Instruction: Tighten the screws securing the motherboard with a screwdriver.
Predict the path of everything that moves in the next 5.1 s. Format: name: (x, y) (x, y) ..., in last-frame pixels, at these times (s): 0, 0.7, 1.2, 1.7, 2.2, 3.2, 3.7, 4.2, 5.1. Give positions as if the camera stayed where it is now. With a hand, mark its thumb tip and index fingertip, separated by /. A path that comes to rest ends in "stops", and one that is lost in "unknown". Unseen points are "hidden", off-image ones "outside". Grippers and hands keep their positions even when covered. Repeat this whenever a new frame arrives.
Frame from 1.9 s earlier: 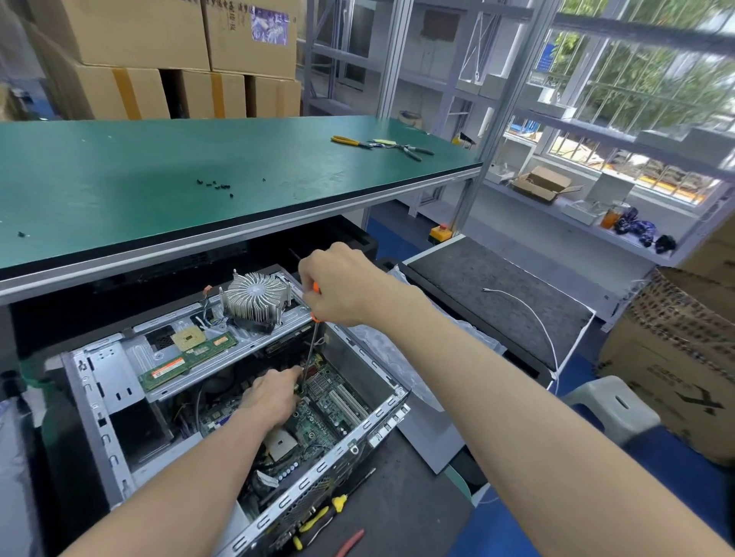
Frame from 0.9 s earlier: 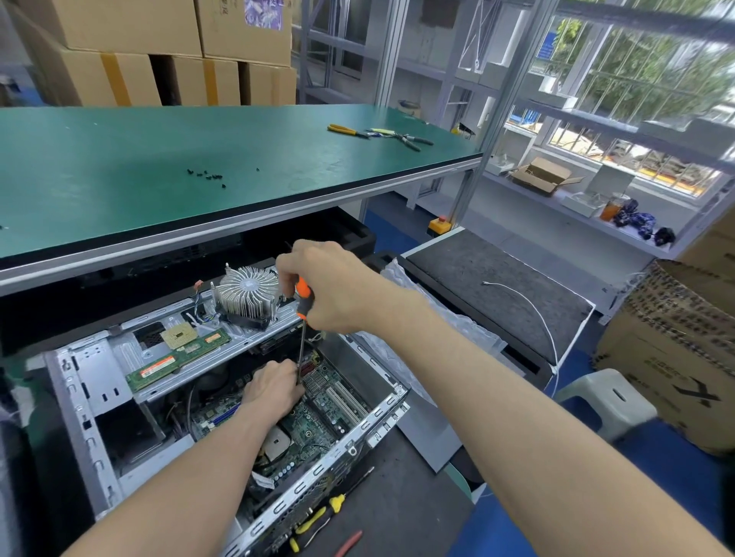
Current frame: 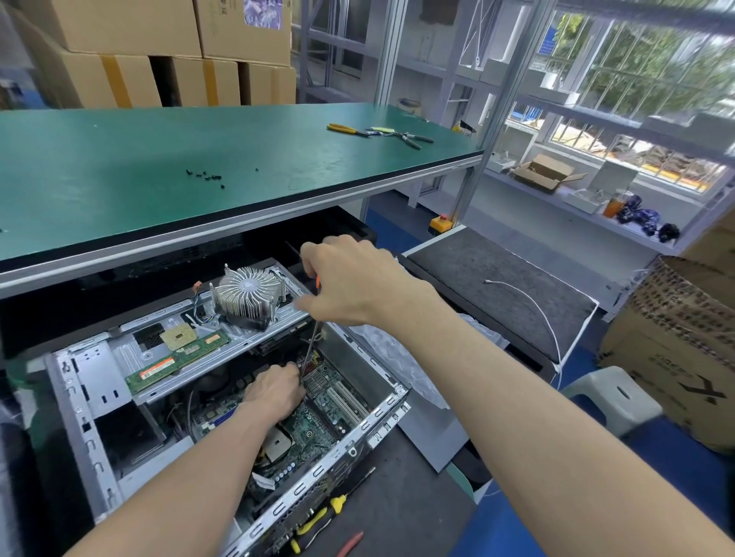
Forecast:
orange and black screwdriver: (317, 318) (341, 301) (351, 312) (345, 309) (344, 309) (344, 299) (342, 297) (334, 304) (338, 296)
left hand: (295, 384)/(288, 378) (290, 381)/(286, 375) (304, 355)/(298, 356) (311, 360)/(303, 367) (332, 340)/(332, 328) (330, 338)/(333, 330) (328, 341)/(331, 331) (327, 347)/(326, 336) (319, 365)/(316, 365)
right hand: (304, 293)/(319, 278) (342, 277)/(341, 263) (359, 279)/(361, 271) (345, 271)/(350, 266) (343, 270)/(350, 267) (328, 254)/(355, 259) (345, 269)/(355, 264) (312, 264)/(335, 251) (352, 279)/(332, 280)

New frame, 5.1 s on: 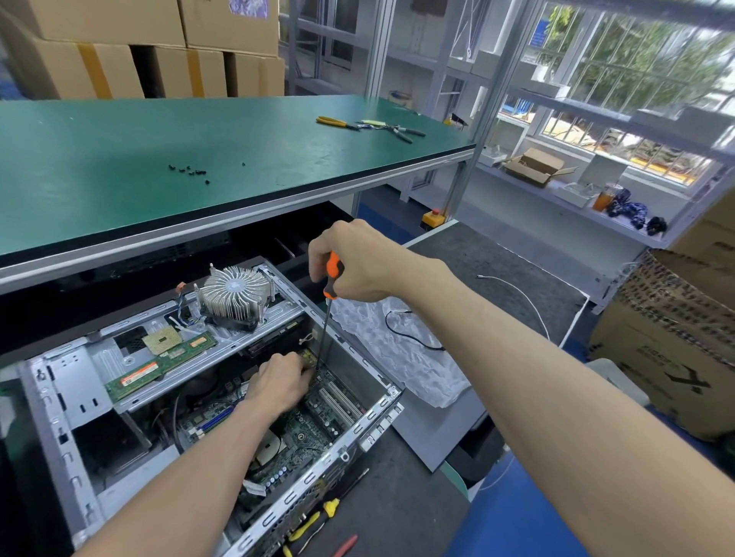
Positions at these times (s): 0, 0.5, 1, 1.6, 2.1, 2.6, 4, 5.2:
right hand: (342, 279)/(322, 280) (331, 284)/(314, 284) (326, 285)/(323, 272) (322, 266)/(333, 266) (333, 272)/(329, 273) (339, 279)/(325, 284) (333, 289)/(311, 273) (342, 280)/(329, 261)

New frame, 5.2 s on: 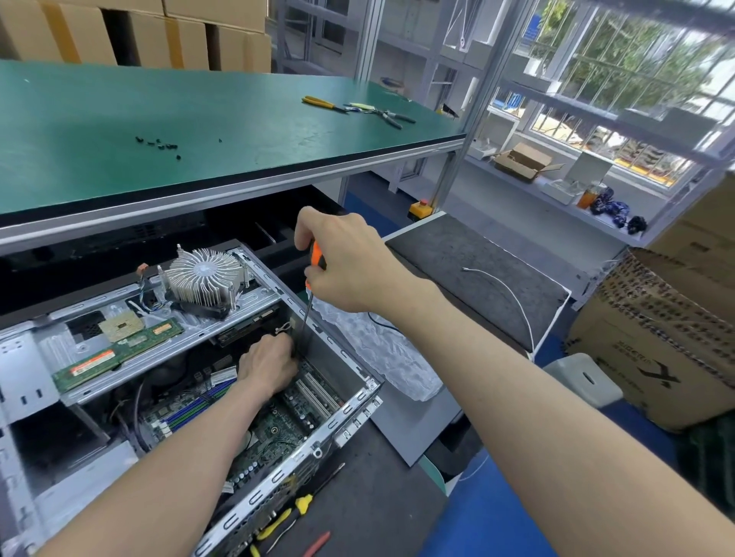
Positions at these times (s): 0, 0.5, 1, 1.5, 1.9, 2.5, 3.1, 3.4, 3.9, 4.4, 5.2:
orange and black screwdriver: (311, 292) (323, 296) (329, 309) (331, 306) (329, 294) (318, 303) (341, 312) (339, 310) (351, 315) (352, 317) (363, 327)
open desktop computer case: (184, 394) (184, 394) (184, 394) (184, 394) (184, 394) (184, 394) (184, 394) (184, 394) (184, 402) (192, 413) (201, 426)
left hand: (284, 358)/(282, 353) (283, 356)/(283, 357) (282, 354)/(283, 356) (294, 344)/(297, 347) (277, 336)/(263, 346) (313, 350)/(314, 345) (312, 409)/(322, 397) (323, 386)/(301, 406) (350, 430)/(307, 426) (359, 442)/(320, 440) (374, 463)/(331, 464)
right hand: (319, 265)/(306, 244) (332, 261)/(327, 234) (339, 271)/(332, 247) (338, 273)/(334, 254) (334, 269)/(329, 249) (300, 276)/(328, 281) (319, 278)/(345, 257) (316, 271)/(337, 247) (329, 270)/(352, 247) (329, 273)/(351, 247) (337, 281)/(362, 258)

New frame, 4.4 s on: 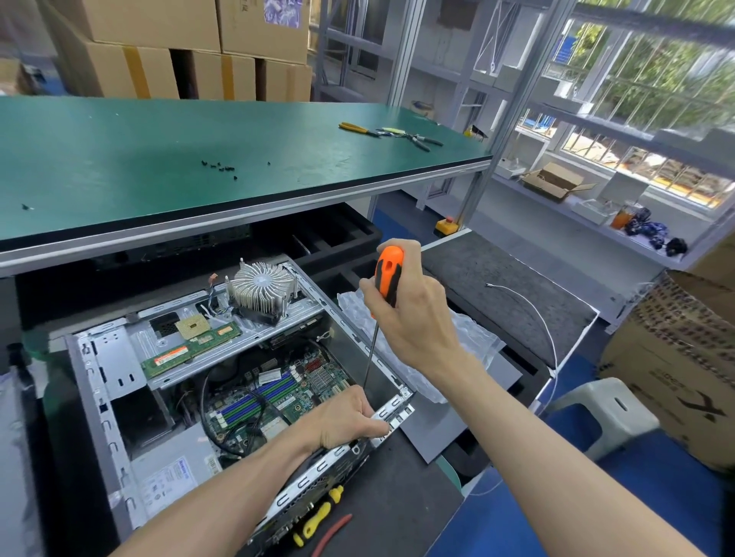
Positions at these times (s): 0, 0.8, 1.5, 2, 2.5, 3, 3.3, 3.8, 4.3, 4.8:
orange and black screwdriver: (380, 312) (390, 320) (388, 322) (382, 324) (373, 323) (375, 331) (373, 336) (372, 335) (368, 341) (375, 344)
left hand: (382, 429)/(347, 424) (394, 449)/(357, 445) (349, 411)/(334, 417) (364, 406)/(364, 403) (364, 399)/(365, 396) (376, 403)/(378, 401) (378, 408)/(380, 406) (375, 403)/(375, 404) (372, 410)/(375, 411) (380, 411)/(381, 414)
right hand: (363, 276)/(382, 255) (370, 282)/(391, 264) (367, 284)/(388, 265) (363, 286)/(386, 256) (354, 285)/(372, 257) (356, 291)/(371, 262) (354, 296)/(367, 266) (355, 296)/(371, 266) (351, 302)/(367, 274) (357, 308)/(373, 280)

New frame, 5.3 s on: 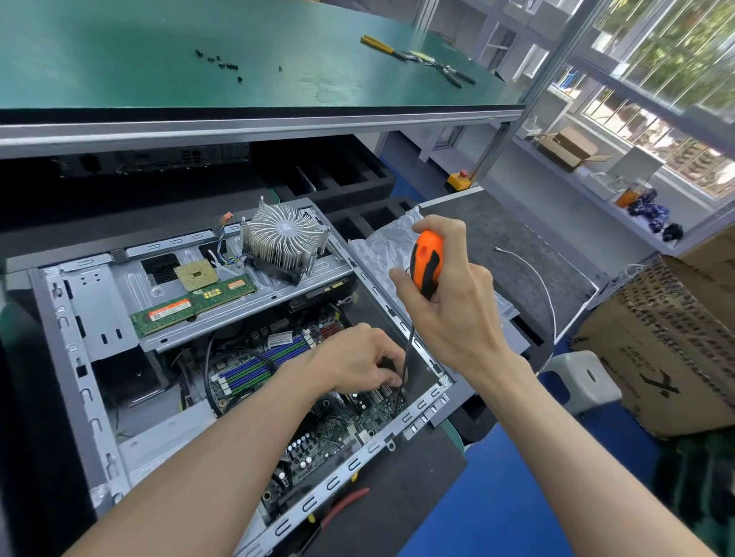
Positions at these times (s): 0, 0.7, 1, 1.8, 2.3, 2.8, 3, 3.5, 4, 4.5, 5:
orange and black screwdriver: (417, 310) (422, 311) (429, 308) (443, 322) (466, 332) (454, 326) (449, 327) (450, 325) (439, 328) (444, 330) (436, 330)
left hand: (403, 376)/(405, 379) (403, 373)/(404, 377) (405, 375)/(405, 377) (414, 377)/(413, 382) (396, 388)/(406, 384) (373, 403)/(393, 390) stops
right hand: (395, 266)/(422, 231) (401, 264)/(429, 231) (404, 265)/(449, 243) (426, 283)/(441, 286) (457, 289)/(469, 304) (439, 283)/(456, 294) (453, 311)/(445, 297) (420, 291)/(456, 289) (412, 268)/(446, 272) (416, 268)/(453, 271) (419, 286)/(427, 285)

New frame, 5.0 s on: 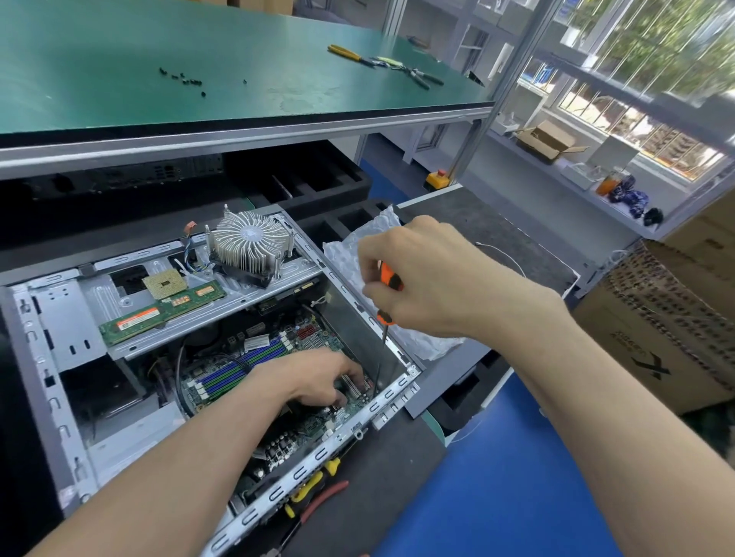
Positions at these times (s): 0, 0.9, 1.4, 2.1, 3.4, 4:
orange and black screwdriver: (385, 318) (368, 316) (366, 314) (378, 291) (363, 297) (372, 301)
left hand: (346, 402)/(364, 384) (357, 394)/(370, 395) (354, 389)/(370, 390) (349, 382)/(354, 393) (351, 412)/(358, 404) (328, 399)/(341, 398)
right hand: (366, 278)/(374, 277) (359, 283)/(345, 272) (372, 298)/(337, 277) (368, 256)/(360, 219) (355, 254)/(355, 228) (363, 259)/(367, 238)

